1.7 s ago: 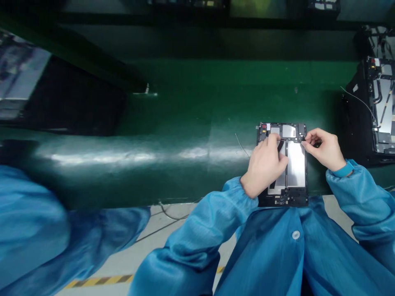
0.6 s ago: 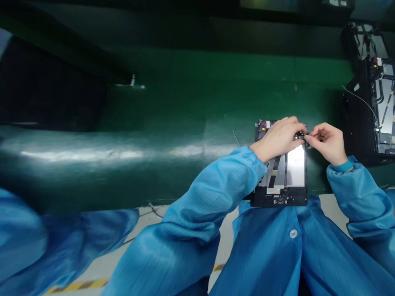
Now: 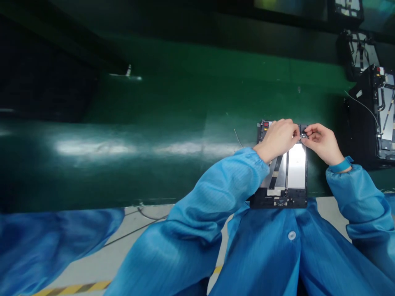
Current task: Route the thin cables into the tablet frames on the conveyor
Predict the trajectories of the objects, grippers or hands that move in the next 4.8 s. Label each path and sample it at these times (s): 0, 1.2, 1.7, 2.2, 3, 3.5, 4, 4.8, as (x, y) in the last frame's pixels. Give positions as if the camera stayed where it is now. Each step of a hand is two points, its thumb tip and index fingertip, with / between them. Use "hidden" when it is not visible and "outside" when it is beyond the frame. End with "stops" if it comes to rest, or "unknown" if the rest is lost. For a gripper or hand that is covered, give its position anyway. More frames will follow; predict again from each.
left hand: (295, 135)/(295, 138) (247, 163)/(254, 162) (260, 175)/(259, 159) (258, 172)/(252, 162) (259, 160)/(250, 156) (257, 159)/(252, 152) (258, 153)/(252, 148) (263, 139)/(253, 134)
right hand: (300, 140)/(305, 132) (256, 171)/(255, 171) (263, 158)/(260, 165) (262, 153)/(259, 159) (262, 151)/(259, 157) (265, 142)/(259, 146) (265, 140)/(259, 144) (269, 133)/(263, 131)

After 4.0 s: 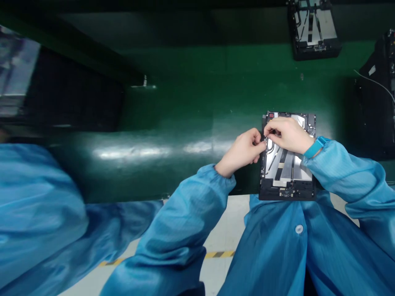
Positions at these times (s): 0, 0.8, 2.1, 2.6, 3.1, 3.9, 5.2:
open black tablet frame with silver panel: (288, 155) (288, 156) (288, 155) (288, 154) (239, 145) (148, 126) (148, 126)
open black tablet frame with silver panel: (314, 28) (314, 28) (314, 28) (314, 28) (314, 28) hidden (288, 160)
left hand: (264, 147)/(259, 143) (269, 133)/(258, 128) (273, 126)/(265, 130) (267, 140)/(265, 126) unknown
right hand: (271, 134)/(265, 138) (275, 126)/(268, 125) (288, 122)/(281, 112) (295, 163)/(306, 135) (294, 128)/(291, 117) (284, 134)/(278, 130) (279, 112)/(286, 115)

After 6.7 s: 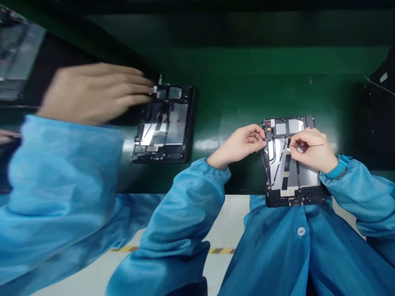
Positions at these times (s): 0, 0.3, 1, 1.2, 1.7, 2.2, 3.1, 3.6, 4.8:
left hand: (268, 146)/(264, 140) (269, 146)/(263, 140) (266, 135)/(266, 142) (267, 136)/(266, 142) (268, 134)/(269, 138) (282, 152)/(281, 147) (303, 134)/(303, 138) (306, 135)/(308, 135) (304, 131)/(302, 134)
right hand: (295, 146)/(292, 149) (294, 148)/(291, 151) (298, 149)/(293, 151) (298, 149)/(292, 151) (310, 134)/(309, 134) (309, 141)/(303, 144) (317, 135)/(321, 135) (317, 133)/(324, 128) (307, 136)/(312, 129)

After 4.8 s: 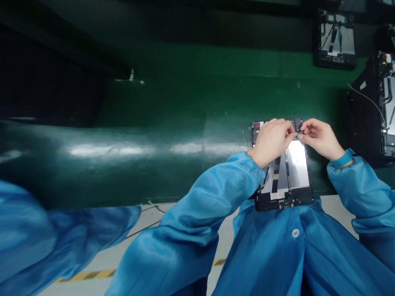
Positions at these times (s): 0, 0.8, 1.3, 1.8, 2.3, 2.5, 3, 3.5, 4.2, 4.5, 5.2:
left hand: (293, 133)/(291, 135) (244, 168)/(252, 165) (252, 155)/(255, 156) (252, 157)/(256, 158) (248, 158)/(254, 155) (252, 153)/(255, 148) (248, 159)/(251, 150) (262, 180)/(256, 170) (260, 177)/(251, 169) (260, 168)/(250, 164) (259, 169)/(250, 163)
right hand: (296, 138)/(301, 131) (278, 152)/(274, 147) (264, 163)/(260, 165) (261, 165)/(259, 165) (260, 167)/(258, 170) (262, 166)/(259, 169) (263, 169)/(260, 172) (269, 172)/(266, 178) (260, 158)/(258, 164) (259, 156)/(258, 162) (261, 152)/(259, 159)

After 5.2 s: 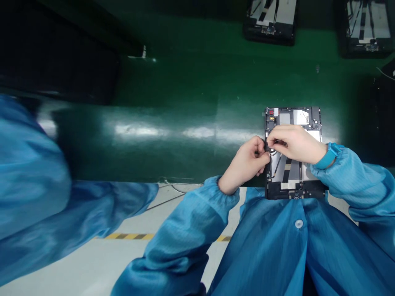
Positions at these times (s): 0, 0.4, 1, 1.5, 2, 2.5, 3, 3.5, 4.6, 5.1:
open black tablet frame with silver panel: (294, 153) (295, 154) (294, 155) (295, 155) (295, 155) (201, 135) hidden hidden (153, 120) (153, 120)
open black tablet frame with silver panel: (272, 12) (272, 12) (272, 12) (272, 12) (272, 12) (272, 12) (272, 12) hidden (302, 110) (298, 154)
open black tablet frame with silver panel: (367, 23) (367, 23) (367, 23) (367, 23) (367, 23) (367, 23) (312, 21) (298, 4) outside outside
left hand: (270, 159)/(261, 152) (268, 149)/(260, 142) (269, 145)/(260, 135) (274, 131)/(261, 127) (269, 129)/(268, 129) (172, 112)/(173, 102) (192, 29)/(188, 32) unknown
right hand: (273, 142)/(271, 149) (273, 134)/(269, 139) (274, 127)/(269, 126) (279, 125)/(272, 123) (314, 135)/(323, 114) (287, 110)/(297, 87) (336, 48)/(335, 51) (309, 27)/(313, 31) outside unknown

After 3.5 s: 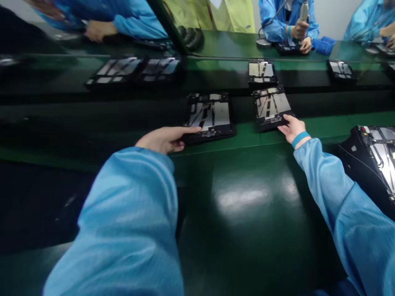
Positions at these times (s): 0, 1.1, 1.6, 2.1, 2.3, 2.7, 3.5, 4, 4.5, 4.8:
open black tablet frame with silver panel: hidden (301, 205) (306, 235) (308, 238) (308, 241) (309, 263) (307, 240) stops
open black tablet frame with silver panel: (272, 107) outside (391, 153) stops
right hand: (283, 115)/(287, 117) outside unknown

